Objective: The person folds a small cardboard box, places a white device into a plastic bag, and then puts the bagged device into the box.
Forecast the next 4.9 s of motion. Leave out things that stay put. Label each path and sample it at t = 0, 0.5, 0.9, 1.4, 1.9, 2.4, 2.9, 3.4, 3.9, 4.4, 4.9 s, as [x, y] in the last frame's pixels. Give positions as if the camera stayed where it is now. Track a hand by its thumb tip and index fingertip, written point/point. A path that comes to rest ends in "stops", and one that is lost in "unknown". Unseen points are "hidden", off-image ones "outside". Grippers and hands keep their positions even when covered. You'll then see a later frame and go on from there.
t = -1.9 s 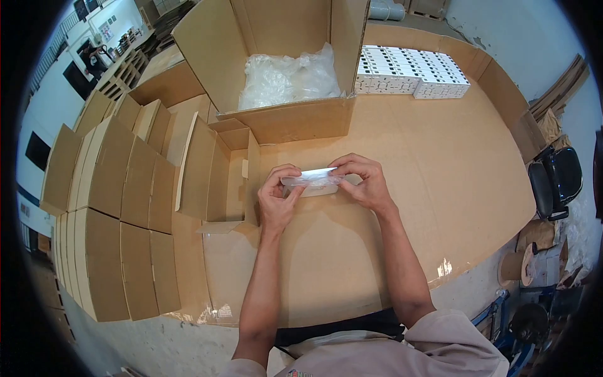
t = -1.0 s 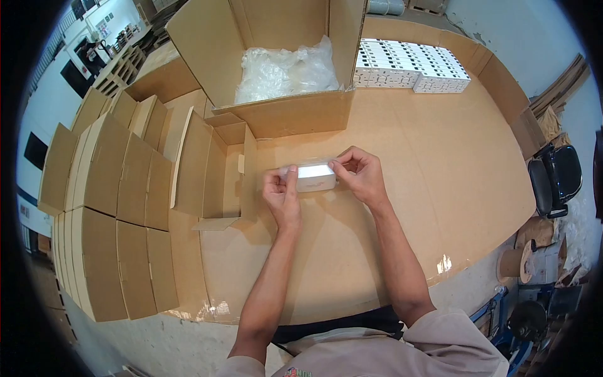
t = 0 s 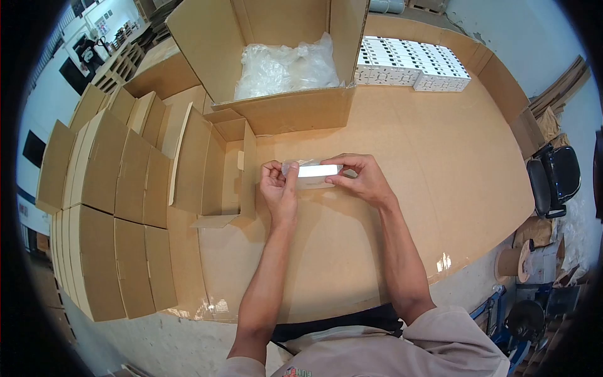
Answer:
white device in clear plastic bag: [316, 174] [317, 174] [315, 175] [314, 173] [310, 171] [233, 119] [215, 120] [214, 119] [222, 127] [226, 135] [231, 131]
left hand: [294, 163]/[281, 165] [309, 180]/[305, 171] [310, 180]/[297, 163] [311, 176]/[296, 158] [309, 186]/[273, 155] [282, 284]/[263, 264] [281, 280]/[264, 261] unknown
right hand: [327, 180]/[323, 164] [327, 179]/[323, 165] [328, 181]/[324, 167] [330, 177]/[330, 164] [332, 172]/[330, 163] [260, 121]/[260, 108] [235, 120]/[231, 111] [233, 114]/[227, 107] [238, 126]/[234, 118] [241, 129]/[239, 127] [349, 133]/[340, 123]

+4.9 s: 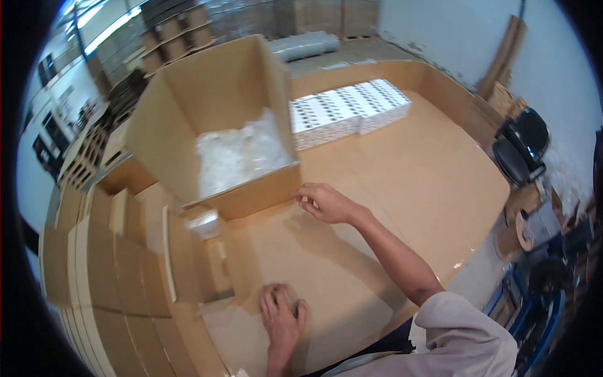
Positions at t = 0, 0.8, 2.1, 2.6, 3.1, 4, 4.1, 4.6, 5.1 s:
white square device with logo: [374, 123] [372, 122] [324, 203] [279, 223] [280, 223] [281, 227] stops
left hand: [300, 304]/[286, 289] [285, 239]/[277, 227] [282, 250]/[275, 241] [260, 233]/[261, 229] [270, 240]/[260, 229] [271, 244]/[260, 230] [266, 245]/[251, 232] [258, 144]/[255, 137] [242, 152]/[240, 140]
right hand: [305, 205]/[295, 197] [380, 128]/[376, 115] [335, 198]/[330, 187] [295, 231]/[289, 222] [297, 229]/[301, 209] [304, 231]/[301, 210] [309, 227]/[305, 207] [317, 220]/[313, 205] [316, 221]/[314, 208]

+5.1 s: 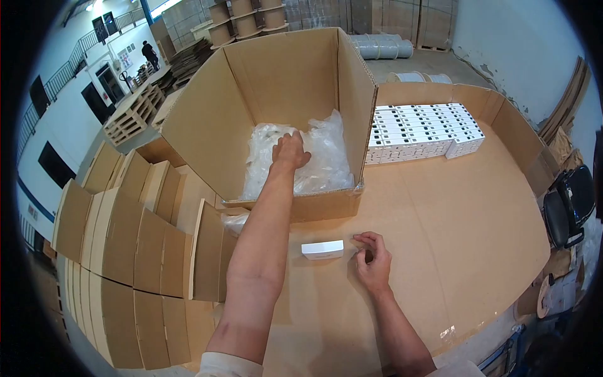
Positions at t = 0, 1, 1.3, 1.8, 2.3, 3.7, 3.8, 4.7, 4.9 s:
clear plastic bag: hidden [302, 113] [296, 177] [335, 275] [334, 276] [341, 273] [348, 272] [334, 266] [343, 264]
left hand: [300, 154]/[300, 140] [301, 101]/[298, 106] [295, 178]/[287, 167] [332, 273]/[329, 261] [328, 273]/[322, 263] [337, 284]/[330, 269] [334, 286]/[330, 271] [328, 283]/[320, 267] [322, 286]/[318, 269]
right hand: [362, 250]/[364, 236] [364, 248]/[364, 237] [364, 248]/[364, 237] [351, 270]/[355, 259] [338, 279]/[341, 267] [354, 268]/[356, 255] [363, 262]/[363, 251] [350, 280]/[351, 268] [364, 276]/[364, 262]

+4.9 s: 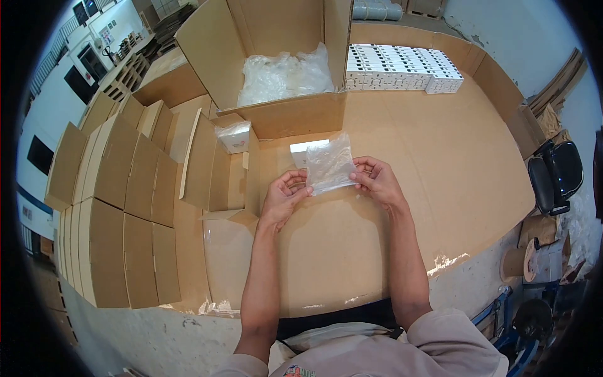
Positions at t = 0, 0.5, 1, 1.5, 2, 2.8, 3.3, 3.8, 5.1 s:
clear plastic bag: [330, 165] [335, 179] [317, 186] [320, 187] [312, 183] [313, 184] [315, 190] [319, 193] [314, 188]
left hand: [311, 189]/[306, 174] [315, 187]/[312, 178] [290, 167]/[288, 171] [290, 167]/[293, 172] [281, 167]/[287, 170] [278, 172]/[284, 177] [287, 169]/[290, 184] [292, 172]/[296, 181] [320, 183]/[308, 170]
right hand: [351, 176]/[351, 165] [350, 161]/[349, 160] [338, 166]/[337, 170] [344, 158]/[339, 168] [333, 167]/[335, 173] [343, 162]/[340, 174] [337, 165]/[337, 175] [328, 181]/[333, 166] [324, 184]/[323, 171]

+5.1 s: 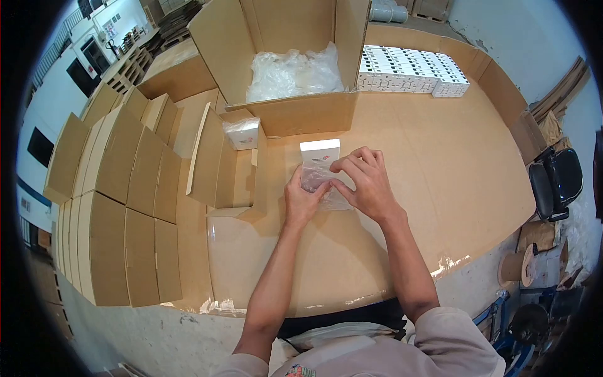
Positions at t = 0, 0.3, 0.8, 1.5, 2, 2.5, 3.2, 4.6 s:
white square device with logo: [320, 152] [320, 152] [320, 152] [320, 152] [320, 152] [327, 143] [337, 132] [334, 152]
clear plastic bag: [324, 188] [322, 187] [324, 184] [327, 181] stops
left hand: [329, 182]/[317, 169] [328, 183]/[317, 171] [334, 187]/[322, 172] [337, 188]/[325, 180] [333, 184]/[323, 178] [334, 186]/[322, 176] [332, 183]/[322, 174] [321, 172]/[320, 165]
right hand: [334, 184]/[335, 170] [332, 183]/[332, 174] [324, 174]/[326, 170] [326, 172]/[321, 159] [350, 142]/[347, 128] [344, 149]/[344, 134] [359, 141]/[366, 132] [354, 148]/[358, 137]

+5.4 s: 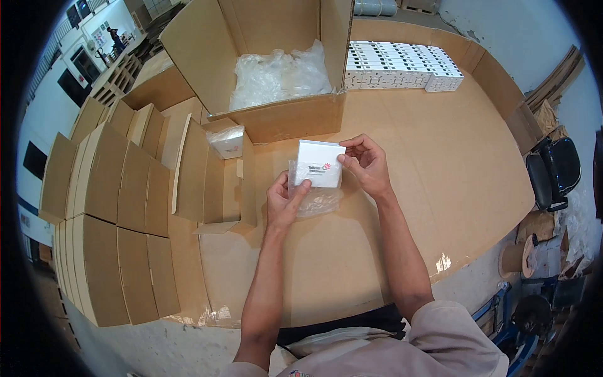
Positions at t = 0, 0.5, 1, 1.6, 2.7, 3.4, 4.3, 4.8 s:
white square device with logo: [318, 164] [310, 163] [311, 168] [311, 180] stops
clear plastic bag: [315, 191] [312, 193] [314, 191] [311, 184] [312, 176] stops
left hand: [307, 180]/[304, 173] [300, 174]/[299, 170] [297, 173]/[293, 168] [296, 173]/[291, 165] [294, 173]/[289, 166] [300, 176]/[295, 166] [283, 167]/[289, 170] [286, 167]/[289, 169]
right hand: [338, 157]/[341, 146] [326, 171]/[328, 144] [328, 170]/[327, 147] [329, 169]/[327, 161] [334, 157]/[336, 146] [323, 173]/[321, 164] [325, 165]/[327, 165] [327, 159]/[333, 163]

